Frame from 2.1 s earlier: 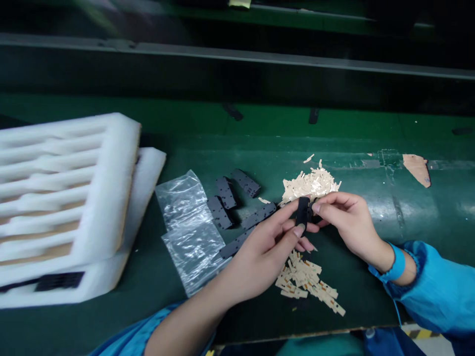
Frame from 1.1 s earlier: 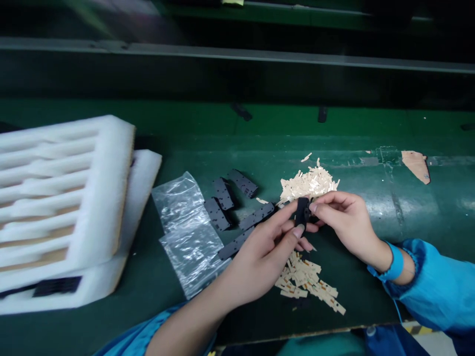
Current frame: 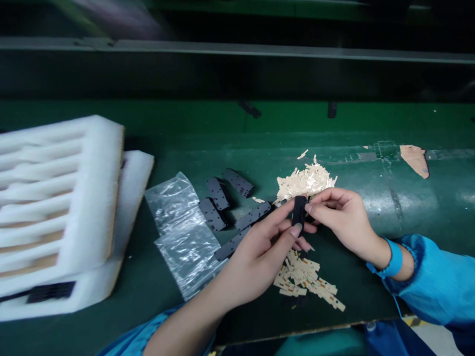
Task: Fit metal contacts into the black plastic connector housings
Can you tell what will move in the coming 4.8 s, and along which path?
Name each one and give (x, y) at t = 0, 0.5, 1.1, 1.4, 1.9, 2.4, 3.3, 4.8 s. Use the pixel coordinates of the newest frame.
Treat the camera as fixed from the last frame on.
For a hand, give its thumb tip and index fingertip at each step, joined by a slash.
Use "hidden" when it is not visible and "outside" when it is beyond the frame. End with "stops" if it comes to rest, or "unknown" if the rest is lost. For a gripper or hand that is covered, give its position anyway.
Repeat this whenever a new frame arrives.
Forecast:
black plastic connector housing: (298, 211) (299, 211) (298, 211) (298, 211) (299, 210) (297, 209) (298, 217) (304, 226)
left hand: (298, 227)/(301, 198) (299, 227)/(300, 199) (298, 228)/(300, 199) (299, 228)/(299, 197) (300, 227)/(297, 196) (299, 226)/(298, 197) (297, 223)/(310, 200) (296, 220)/(302, 214)
right hand: (305, 209)/(310, 210) (304, 208)/(311, 210) (305, 208)/(312, 209) (304, 211)/(312, 210) (301, 217)/(311, 209) (302, 219)/(310, 208) (298, 221)/(312, 221) (302, 238)/(300, 228)

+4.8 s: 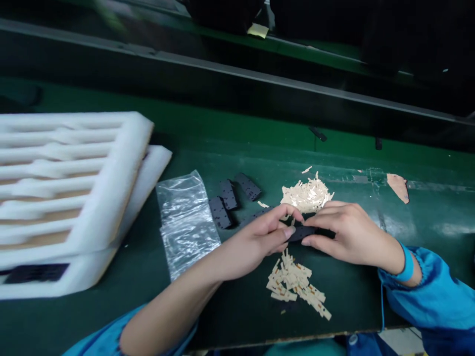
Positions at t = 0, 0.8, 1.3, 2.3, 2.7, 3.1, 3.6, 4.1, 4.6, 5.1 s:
black plastic connector housing: (303, 233) (367, 147) stops
thin contact strip with beige backing: hidden (304, 274) (308, 268) (310, 208) (332, 180) (331, 181) (317, 208) (318, 199) (315, 210) (314, 210)
left hand: (298, 226)/(302, 222) (301, 279)/(301, 271) (302, 264)/(293, 281) (299, 216)/(302, 217) (309, 202)/(310, 191) (308, 196)/(302, 190) (311, 223)/(308, 219) (302, 253)/(303, 248) (307, 216)/(315, 217) (301, 215)/(309, 214)
right hand: (301, 243)/(299, 235) (319, 276)/(316, 279) (309, 282)/(311, 274) (317, 218)/(312, 222) (334, 185)/(331, 188) (334, 187)/(330, 190) (323, 204)/(320, 208) (320, 206)/(319, 211) (317, 214)/(314, 219) (317, 216)/(316, 223)

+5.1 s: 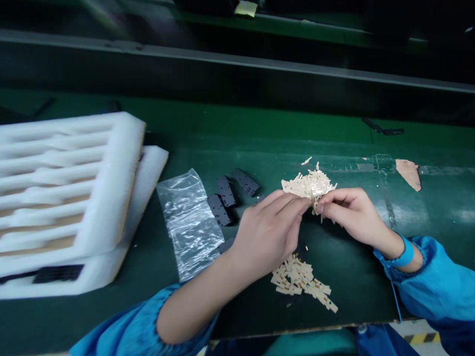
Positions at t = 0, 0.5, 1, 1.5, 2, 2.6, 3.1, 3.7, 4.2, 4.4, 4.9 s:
thin contact strip with beige backing: (315, 203) (316, 203) (316, 202) (315, 204) (314, 208) (313, 209) (308, 210) (316, 194) (312, 209) (311, 210) (314, 216)
left hand: (300, 209)/(309, 206) (304, 212)/(316, 209) (302, 205)/(306, 206) (308, 212)/(316, 217) (311, 216)/(318, 218) (309, 212)/(316, 218) (302, 212)/(308, 219) (300, 206)/(310, 190) (304, 213)/(310, 219) (307, 215)/(312, 221) (315, 216)/(310, 223)
right hand: (318, 209)/(317, 216) (318, 208)/(316, 215) (320, 208)/(318, 216) (318, 211)/(314, 218) (321, 212)/(322, 222) (320, 212)/(314, 221) (322, 200)/(327, 215) (317, 201)/(319, 215) (313, 211)/(316, 210) (314, 211)/(316, 212) (312, 223)/(316, 223)

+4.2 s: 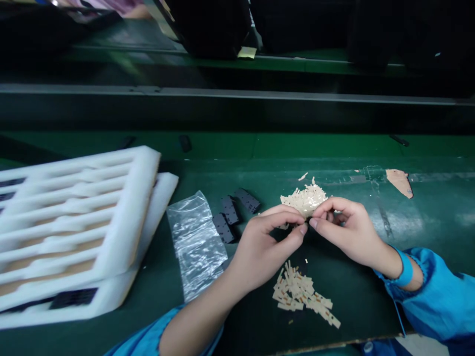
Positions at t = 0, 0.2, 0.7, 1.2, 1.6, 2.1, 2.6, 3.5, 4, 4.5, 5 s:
black plastic connector housing: hidden hidden hidden hidden (257, 227) (256, 215) (300, 224) stops
thin contact strip with beige backing: (308, 221) (307, 222) (310, 227) (305, 232) (307, 228) (307, 224) (307, 218) (306, 218) (306, 218) (307, 215) hidden
left hand: (302, 225)/(307, 230) (303, 227)/(309, 232) (311, 227)/(307, 234) (302, 226)/(293, 238) (258, 232)/(251, 235) (258, 221)/(253, 223) (303, 234)/(303, 204) (301, 237)/(302, 207) stops
right hand: (309, 223)/(312, 221) (310, 223)/(312, 223) (308, 234)/(312, 234) (305, 237)/(309, 237) (305, 230)/(309, 231) (307, 227)/(309, 229) (307, 219)/(309, 223) (306, 220)/(309, 222) (305, 219)/(308, 222) (306, 219)/(307, 221) (304, 225)/(307, 226)

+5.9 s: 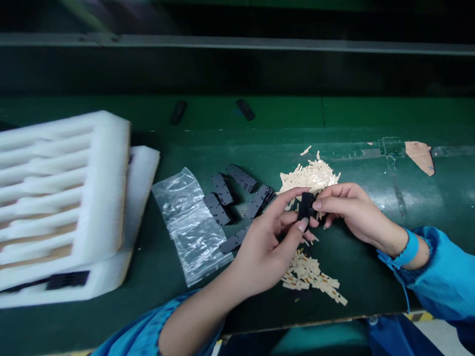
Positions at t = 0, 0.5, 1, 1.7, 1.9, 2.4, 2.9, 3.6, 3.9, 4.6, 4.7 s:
right hand: (309, 204)/(314, 214) (310, 205)/(315, 215) (310, 209)/(315, 214) (307, 212)/(315, 214) (308, 212)/(315, 214) (307, 210)/(314, 215) (308, 211)/(314, 215) (308, 209)/(315, 216) (309, 210)/(316, 216) (309, 214)/(313, 211) (309, 214)/(314, 211)

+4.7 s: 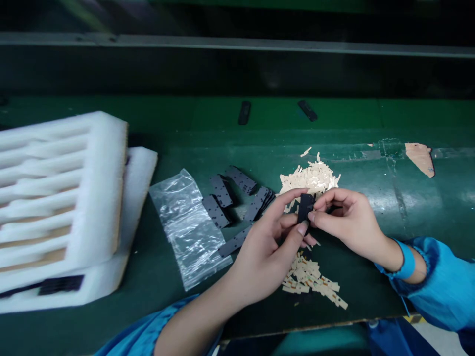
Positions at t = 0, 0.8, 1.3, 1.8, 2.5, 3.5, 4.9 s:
black plastic connector housing: (305, 209) (312, 217) (312, 212) (312, 219) (309, 223) (325, 118) (325, 118)
thin dark contact strip: hidden hidden hidden hidden hidden (303, 244) (312, 218)
left hand: (305, 224)/(306, 192) (311, 229)/(313, 197) (311, 221)/(314, 191) (311, 219)/(323, 193) (311, 223)/(316, 221) (280, 201)/(280, 184) (296, 216)/(299, 225)
right hand: (309, 216)/(314, 213) (323, 188)/(326, 194) (314, 210)/(321, 210) (310, 221)/(323, 219) (323, 205)/(330, 208) (330, 142)/(341, 112) (318, 227)/(316, 224)

